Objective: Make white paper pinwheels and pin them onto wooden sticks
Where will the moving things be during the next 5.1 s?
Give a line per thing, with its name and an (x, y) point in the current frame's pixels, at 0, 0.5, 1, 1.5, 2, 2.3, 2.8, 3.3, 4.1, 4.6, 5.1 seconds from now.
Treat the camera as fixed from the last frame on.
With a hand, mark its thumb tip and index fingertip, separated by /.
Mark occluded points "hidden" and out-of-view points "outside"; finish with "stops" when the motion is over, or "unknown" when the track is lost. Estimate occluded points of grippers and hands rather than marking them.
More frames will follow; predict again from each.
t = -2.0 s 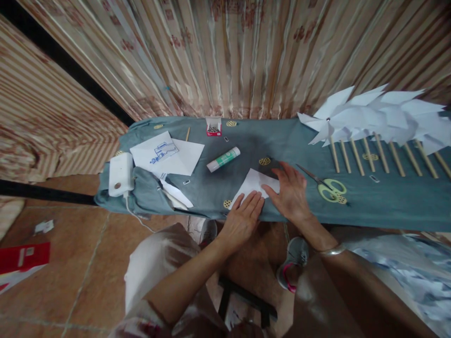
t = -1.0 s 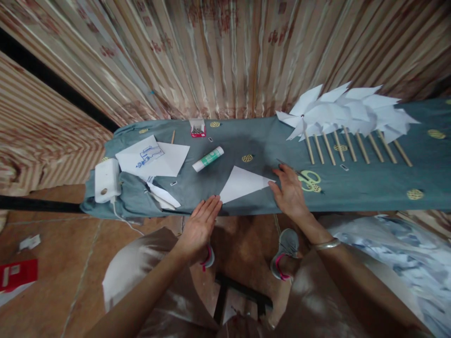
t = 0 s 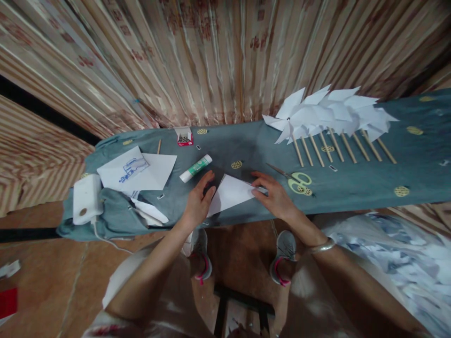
square sheet of white paper: (231, 192) (236, 183) (237, 185) (235, 183) (238, 184) (243, 188) (248, 192) (245, 187) stops
left hand: (214, 186)/(213, 172) (230, 181)/(215, 159) (234, 183)/(231, 189) (224, 177)/(225, 169) (225, 181)/(214, 160) (221, 186)/(230, 170) (231, 201)/(239, 200) (232, 201)/(236, 200) (228, 196)/(228, 187) stops
right hand: (254, 190)/(251, 188) (262, 183)/(259, 181) (261, 182)/(257, 181) (256, 191)/(249, 183) (252, 198)/(242, 195) (257, 199)/(249, 197) (265, 203)/(256, 201) (264, 199)/(261, 199) (261, 185)/(263, 190) (260, 185)/(263, 190) (258, 182)/(263, 189)

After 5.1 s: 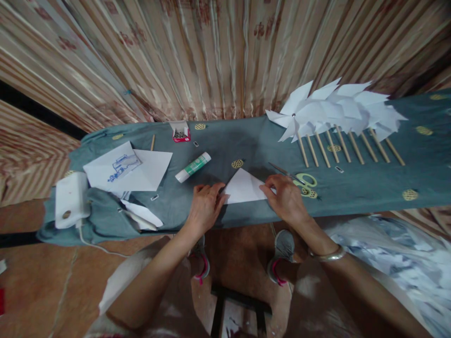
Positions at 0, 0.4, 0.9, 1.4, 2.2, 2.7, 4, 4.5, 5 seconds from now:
left hand: (227, 195)/(225, 186) (228, 195)/(230, 186) (255, 221)/(257, 198) (255, 222)/(256, 198) (254, 222)/(256, 198) (248, 222)/(251, 199) (211, 226)/(217, 207) (209, 228)/(217, 208) (209, 223)/(215, 207)
right hand: (260, 184)/(265, 191) (261, 183)/(264, 190) (261, 183)/(264, 190) (262, 183)/(264, 190) (260, 193)/(261, 180) (260, 194)/(261, 181) (278, 194)/(270, 185) (279, 191)/(268, 183) (258, 192)/(265, 183)

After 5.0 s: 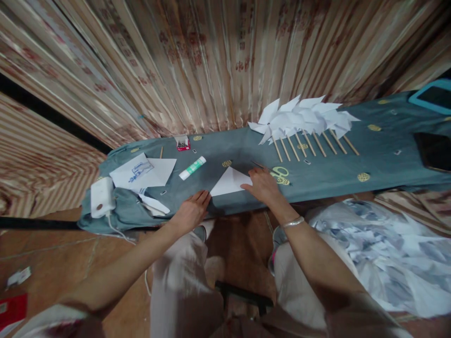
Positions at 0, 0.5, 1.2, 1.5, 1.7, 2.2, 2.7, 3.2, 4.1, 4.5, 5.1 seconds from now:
square sheet of white paper: (230, 182) (230, 182) (230, 182) (231, 182) (232, 181) (234, 180) (232, 172) (230, 177) stops
left hand: (206, 210)/(210, 198) (208, 207)/(210, 198) (208, 212)/(211, 198) (213, 198)/(212, 190) (221, 190)/(218, 177) (225, 184)/(223, 168) (225, 175)/(221, 164) (225, 176)/(224, 168) (224, 175)/(226, 172) (224, 175)/(226, 170) (224, 175)/(223, 163)
right hand: (243, 184)/(249, 177) (256, 184)/(250, 177) (256, 181)/(251, 179) (247, 185)/(247, 178) (244, 186)/(246, 176) (245, 183)/(246, 175) (246, 174)/(243, 163) (241, 176)/(237, 168) stops

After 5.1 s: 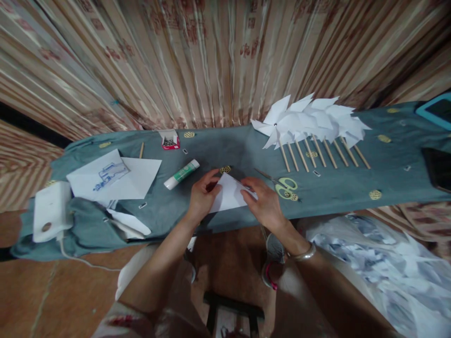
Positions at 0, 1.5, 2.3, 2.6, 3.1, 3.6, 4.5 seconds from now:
square sheet of white paper: (228, 193) (232, 185) (231, 174) (236, 180) (240, 185) (240, 179) (225, 164)
left hand: (222, 187)/(220, 171) (225, 187)/(226, 194) (217, 186)/(214, 180) (220, 189)/(218, 181) (224, 187)/(223, 189) (221, 184)/(218, 185) (207, 172)/(205, 172)
right hand: (244, 191)/(240, 183) (255, 187)/(251, 186) (256, 179)/(260, 168) (246, 184)/(243, 181) (245, 186)/(246, 180) (276, 175)/(265, 180) (272, 195)/(272, 184)

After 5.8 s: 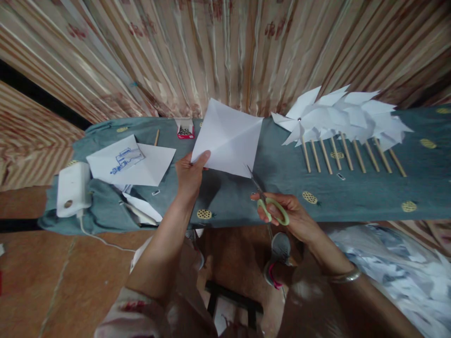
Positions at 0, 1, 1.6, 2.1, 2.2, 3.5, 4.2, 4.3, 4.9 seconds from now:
square sheet of white paper: (227, 139) (229, 141) (233, 144) (233, 144) (233, 145) (242, 151) (242, 151) (244, 153) (246, 155)
left hand: (211, 150)/(209, 154) (210, 152)/(210, 155) (214, 154)/(213, 158) (214, 155)/(213, 158) (214, 155)/(214, 159) (223, 161)/(221, 163) (221, 162)/(220, 163) (224, 162)/(222, 164) (226, 163)/(224, 166)

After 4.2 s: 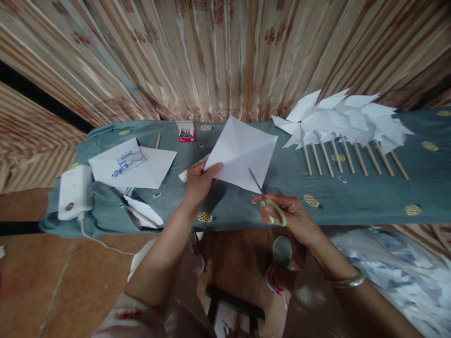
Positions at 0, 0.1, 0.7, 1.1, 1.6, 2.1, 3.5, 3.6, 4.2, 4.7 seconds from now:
square sheet of white paper: (242, 154) (245, 156) (247, 158) (246, 157) (247, 157) (248, 159) (248, 171) (256, 179) (256, 187) (259, 161)
scissors with light green handles: (264, 198) (264, 198) (267, 200) (267, 200) (266, 200) (266, 200) (318, 174) (319, 173) (296, 176) (298, 167)
left hand: (222, 165)/(221, 166) (224, 165)/(223, 167) (227, 166)/(225, 169) (226, 168)/(225, 169) (226, 167)/(225, 169) (228, 169)/(227, 170) (229, 173)/(226, 171) (235, 178)/(232, 177) (237, 170)/(240, 175) (272, 204)/(263, 181)
right hand: (263, 206)/(254, 202) (264, 206)/(255, 205) (265, 206)/(257, 206) (265, 207)/(256, 206) (264, 207)/(256, 207) (263, 207)/(265, 214) (305, 184)/(301, 175) (301, 182)/(303, 172) (280, 189)/(286, 178) (278, 172)/(286, 167)

